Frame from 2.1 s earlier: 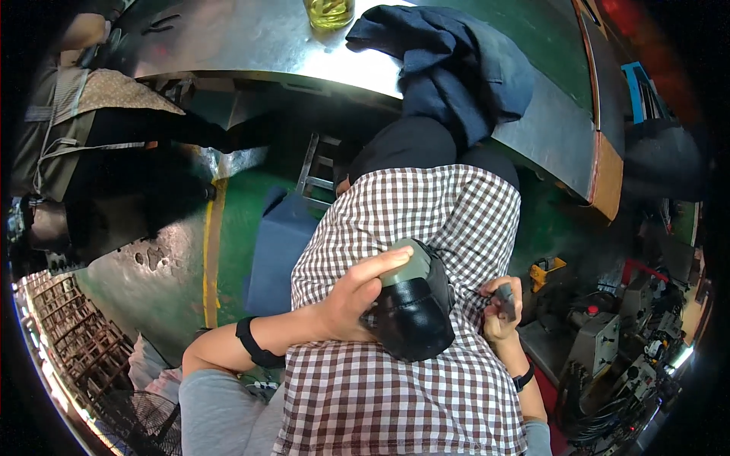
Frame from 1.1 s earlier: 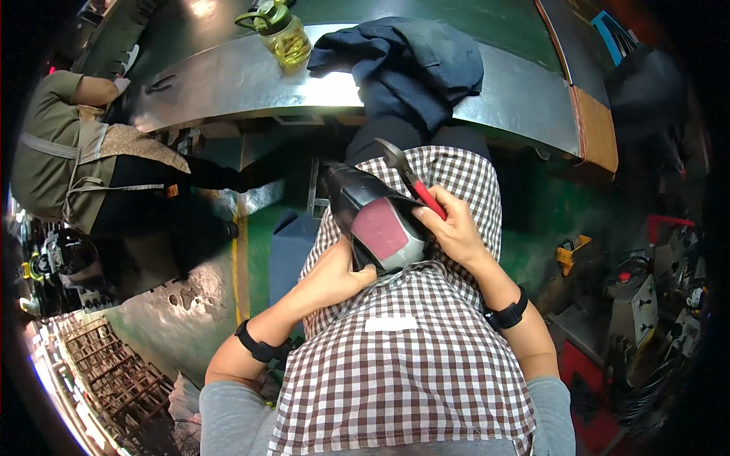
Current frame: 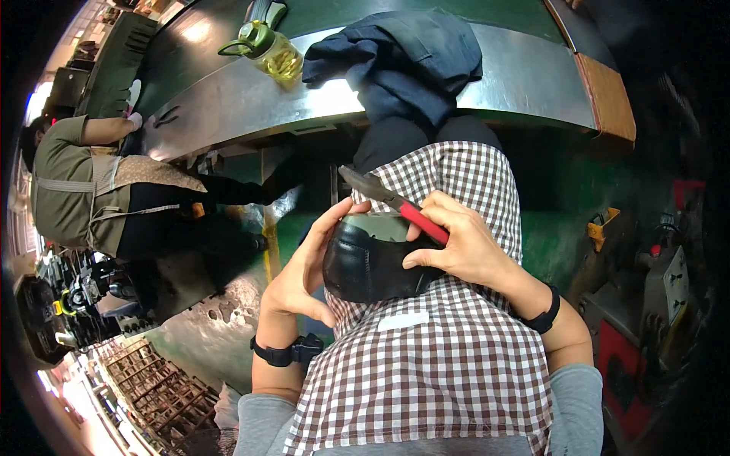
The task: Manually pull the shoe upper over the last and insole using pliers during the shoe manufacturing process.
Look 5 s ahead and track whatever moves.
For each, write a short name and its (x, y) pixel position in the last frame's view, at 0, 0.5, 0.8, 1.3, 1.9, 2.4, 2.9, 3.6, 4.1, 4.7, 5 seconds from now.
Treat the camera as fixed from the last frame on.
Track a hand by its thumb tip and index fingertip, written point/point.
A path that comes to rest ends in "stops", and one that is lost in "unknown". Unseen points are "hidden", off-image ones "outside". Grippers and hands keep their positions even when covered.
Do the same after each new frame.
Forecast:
red-handled lasting pliers: (397, 203) (384, 211) (378, 219) (389, 211) (483, 215) (416, 183) (415, 176) (401, 201) (379, 222) (374, 202) (402, 187)
black shoe on last with pink insole: (380, 258) (370, 264) (365, 269) (372, 266) (448, 294) (373, 246) (372, 225) (385, 267) (373, 283) (378, 269) (376, 246)
left hand: (355, 316)/(351, 199) (370, 280)/(348, 225) (365, 272)/(344, 232) (375, 273)/(351, 219) (420, 354)/(416, 204) (361, 262)/(346, 198) (380, 270)/(345, 176) (393, 321)/(369, 219) (372, 286)/(353, 253) (356, 248)/(346, 221) (313, 228)/(322, 179)
right hand: (406, 264)/(416, 233) (389, 274)/(404, 228) (387, 271)/(398, 229) (394, 269)/(412, 229) (471, 281)/(466, 235) (395, 252)/(408, 209) (400, 253)/(405, 206) (403, 279)/(411, 222) (378, 298)/(389, 238) (381, 260)/(380, 218) (404, 261)/(396, 203)

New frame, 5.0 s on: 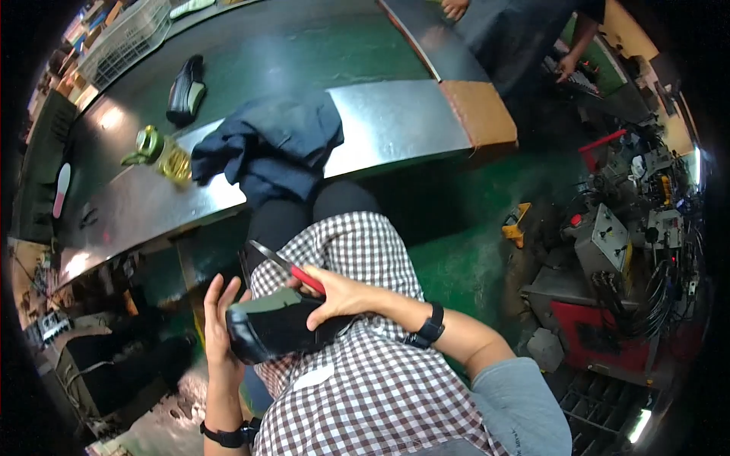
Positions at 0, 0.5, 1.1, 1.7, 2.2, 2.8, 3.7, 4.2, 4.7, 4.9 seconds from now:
red-handled lasting pliers: (289, 268) (356, 252) (501, 103) (523, 110) (438, 194) (387, 188) (348, 227) (340, 184) (301, 169) (305, 171)
black shoe on last with pink insole: (283, 324) (320, 261) (463, 111) (466, 100) (466, 100) (466, 100) hidden hidden hidden hidden
black shoe on last with pink insole: (186, 90) (186, 90) (186, 90) (186, 90) (186, 90) (218, 74) (309, 274) (303, 276) (290, 270) (295, 275)
left hand: (215, 324)/(217, 277) (296, 269)/(275, 220) (498, 363)/(566, 345) (413, 234)/(427, 180) (237, 80)/(190, 65) (211, 63)/(224, 75) (293, 290)/(284, 265) (278, 274)/(270, 242) (271, 209)/(273, 198) (275, 211)/(276, 208)
right hand: (307, 332)/(289, 282) (349, 266)/(322, 233) (485, 100)/(483, 107) (507, 107)/(507, 118) (416, 208)/(419, 197) (372, 213)/(378, 206) (321, 285)/(343, 252) (323, 228)/(327, 214) (301, 209)/(305, 196) (305, 209)/(312, 200)

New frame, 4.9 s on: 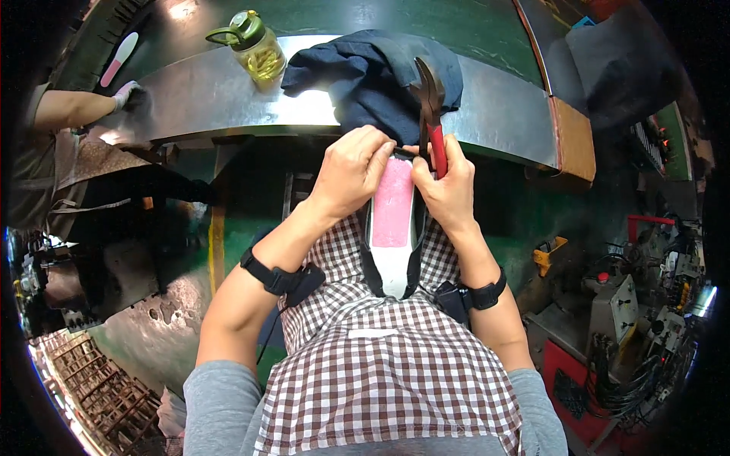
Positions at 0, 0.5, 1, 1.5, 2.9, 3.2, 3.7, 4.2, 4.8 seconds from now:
red-handled lasting pliers: (432, 120) (449, 152) (405, 128) (450, 215) (434, 200) (433, 185) (434, 206) (435, 194) (433, 236)
black shoe on last with pink insole: (394, 221) (384, 247) (377, 242) (387, 233) (372, 236) (368, 237) (372, 241) (370, 239) (365, 238)
left hand: (387, 145)/(387, 144) (392, 214)/(389, 177) (385, 183)/(378, 161) (389, 170)/(384, 158) (382, 187)/(377, 152) (381, 179)/(378, 152) (386, 158)/(385, 151) (383, 158)/(396, 152) (401, 229)/(373, 140)
right hand: (417, 157)/(427, 151) (412, 202)/(423, 174) (395, 164)/(407, 157) (464, 251)/(445, 233) (443, 233)/(432, 214) (471, 186)/(450, 213) (455, 235)/(438, 232) (453, 221)/(443, 221) (436, 271)/(440, 269)

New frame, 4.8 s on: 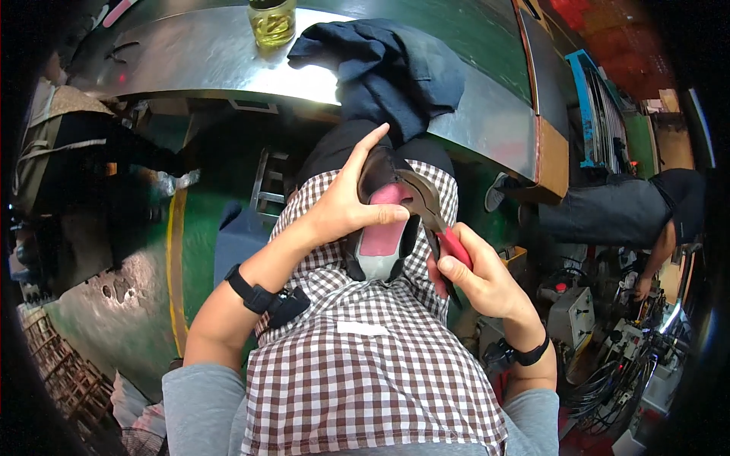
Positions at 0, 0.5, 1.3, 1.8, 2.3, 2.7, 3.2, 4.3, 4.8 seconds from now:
red-handled lasting pliers: (436, 225) (457, 229) (420, 235) (421, 265) (436, 278) (434, 315) (466, 230) (390, 221) (458, 157)
black shoe on last with pink insole: (382, 218) (391, 217) (375, 214) (380, 213) (380, 214) (362, 247) (356, 221) (349, 232) (410, 177)
left hand: (404, 215)/(385, 124) (413, 220)/(384, 134) (382, 226)/(346, 130) (384, 246)/(324, 152) (402, 270)/(334, 167) (387, 315)/(337, 212) (370, 257)/(306, 162) (339, 280)/(322, 228) (365, 230)/(360, 164)
right hand: (439, 259)/(437, 258) (465, 274)/(461, 265) (408, 258)/(419, 262) (393, 275)/(405, 263) (399, 280)/(416, 274) (422, 310)/(442, 297) (436, 261)/(437, 234) (393, 248)/(392, 228) (462, 193)/(465, 170)

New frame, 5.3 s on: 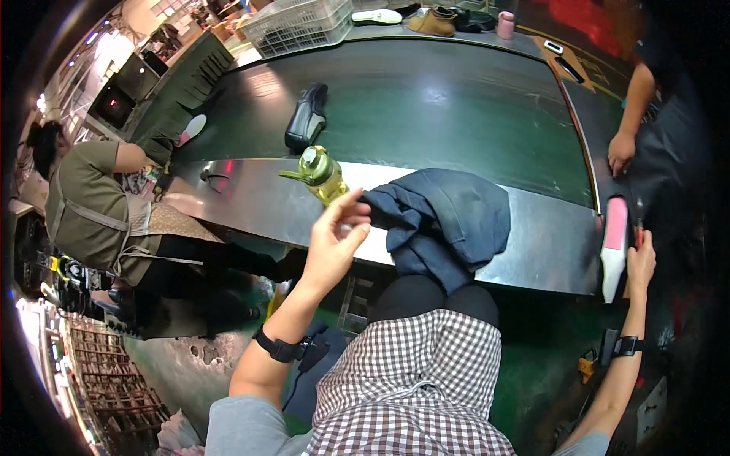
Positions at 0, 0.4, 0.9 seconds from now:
red-handled lasting pliers: (639, 231) (638, 239) (563, 341)
left hand: (363, 225)/(356, 187) (256, 160)/(243, 151) (322, 145)/(290, 114)
right hand: (636, 249)/(641, 238) (634, 241)/(638, 242) (562, 336)/(559, 337)

